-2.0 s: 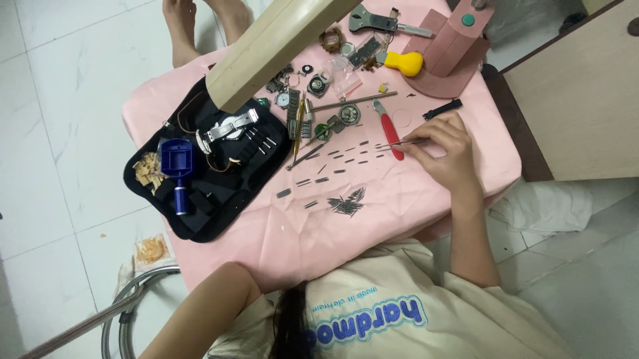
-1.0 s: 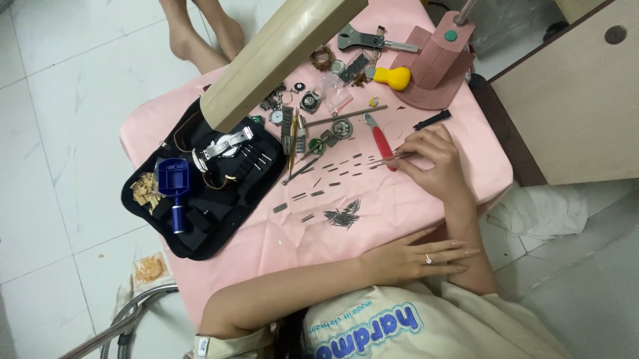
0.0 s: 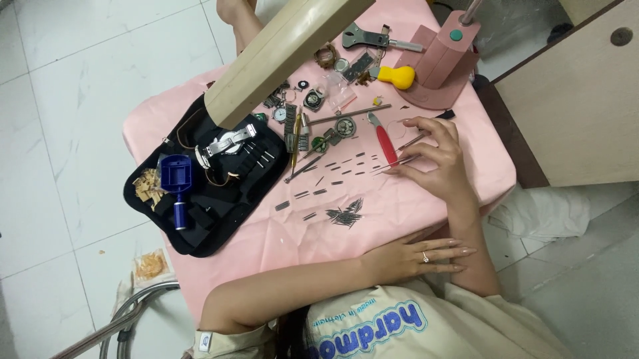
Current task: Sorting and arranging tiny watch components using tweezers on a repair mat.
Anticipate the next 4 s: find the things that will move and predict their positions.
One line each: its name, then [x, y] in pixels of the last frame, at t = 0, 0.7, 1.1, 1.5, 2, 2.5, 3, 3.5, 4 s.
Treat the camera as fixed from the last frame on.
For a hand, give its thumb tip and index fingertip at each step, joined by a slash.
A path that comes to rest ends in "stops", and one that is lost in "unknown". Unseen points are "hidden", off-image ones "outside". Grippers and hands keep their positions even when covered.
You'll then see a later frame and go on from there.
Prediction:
metal tweezers: [399, 163] [398, 161] [398, 160] [399, 159] [398, 158] [396, 158] [376, 180] stops
left hand: [431, 255]/[465, 268] [435, 257]/[464, 267] [433, 255]/[465, 267] [432, 256]/[462, 266] [431, 255]/[461, 265] [429, 252]/[460, 264] [435, 261]/[451, 264] [432, 260]/[449, 257] [436, 260]/[447, 257]
right hand: [385, 168]/[399, 155] [385, 165]/[400, 155] [387, 164]/[401, 154] [388, 162]/[402, 152] [388, 161]/[402, 151] [385, 161]/[400, 151] [365, 184]/[378, 174] stops

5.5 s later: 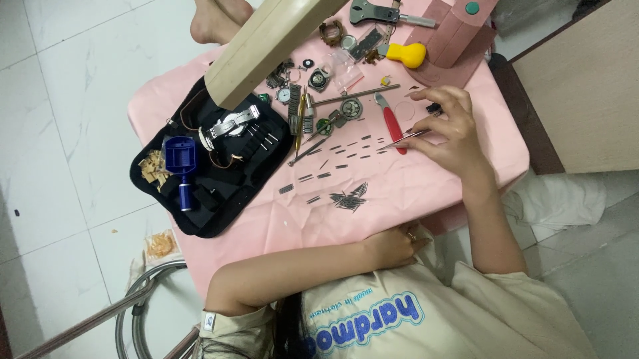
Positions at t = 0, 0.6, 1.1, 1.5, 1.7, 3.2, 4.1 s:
metal tweezers: [402, 140] [402, 140] [402, 140] [403, 141] [415, 137] [411, 141] [407, 139]

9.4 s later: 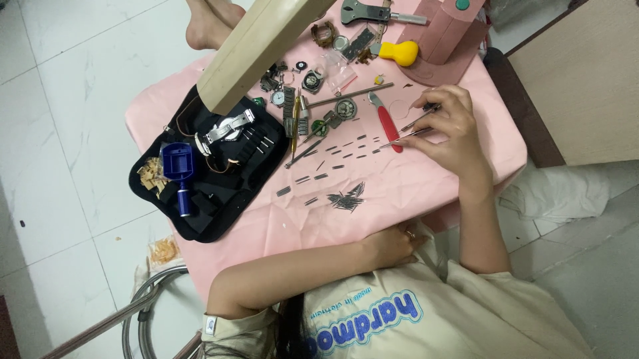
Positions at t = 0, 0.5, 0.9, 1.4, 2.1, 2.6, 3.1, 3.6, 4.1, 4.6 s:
metal tweezers: [407, 138] [406, 139] [406, 139] [404, 140] [402, 139] [389, 139] [389, 138] [389, 138] [389, 137] [398, 137]
right hand: [394, 140]/[415, 130] [393, 142]/[413, 133] [394, 142]/[414, 133] [393, 143]/[413, 134] [391, 141]/[409, 132] [379, 139]/[399, 131] [380, 136]/[398, 130] [380, 136]/[397, 130] [379, 136]/[398, 130] [388, 136]/[406, 130]

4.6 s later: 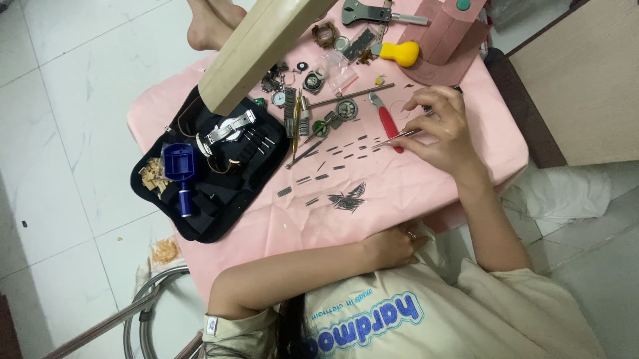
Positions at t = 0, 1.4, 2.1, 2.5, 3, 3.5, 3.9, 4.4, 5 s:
right hand: [388, 137]/[407, 130] [396, 139]/[416, 129] [398, 137]/[418, 128] [398, 138]/[417, 129] [405, 145]/[419, 135] [403, 143]/[419, 134] [403, 143]/[419, 134] [398, 137]/[417, 128] [398, 137]/[417, 128]

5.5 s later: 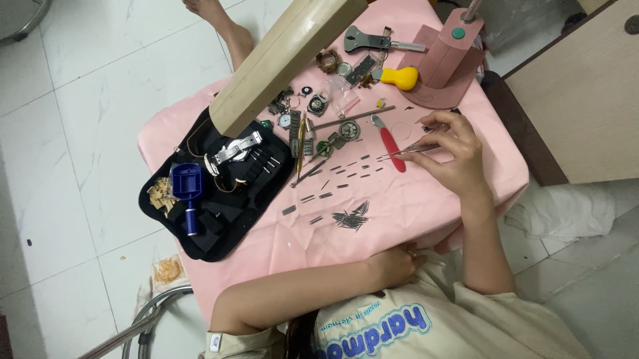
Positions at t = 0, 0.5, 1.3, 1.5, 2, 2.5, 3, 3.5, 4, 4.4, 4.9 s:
metal tweezers: [408, 152] [407, 153] [408, 153] [408, 153] [408, 151] [405, 156] [381, 184] [380, 186] [382, 172] [338, 186] [299, 202]
left hand: [412, 280]/[423, 258] [413, 279]/[423, 257] [413, 279]/[423, 257] [413, 279]/[423, 255] [412, 279]/[423, 256] [411, 274]/[421, 252] [413, 274]/[421, 252] [413, 273]/[421, 252] [411, 273]/[420, 250] [415, 270]/[419, 250] [413, 259]/[413, 257]
right hand: [398, 152]/[417, 144] [398, 153]/[417, 145] [400, 152]/[418, 143] [400, 152]/[417, 143] [400, 151]/[418, 143] [393, 158]/[411, 150] [374, 187]/[389, 176] [374, 187]/[391, 178] [376, 172]/[395, 162] [330, 186]/[349, 177] [296, 201]/[313, 186]

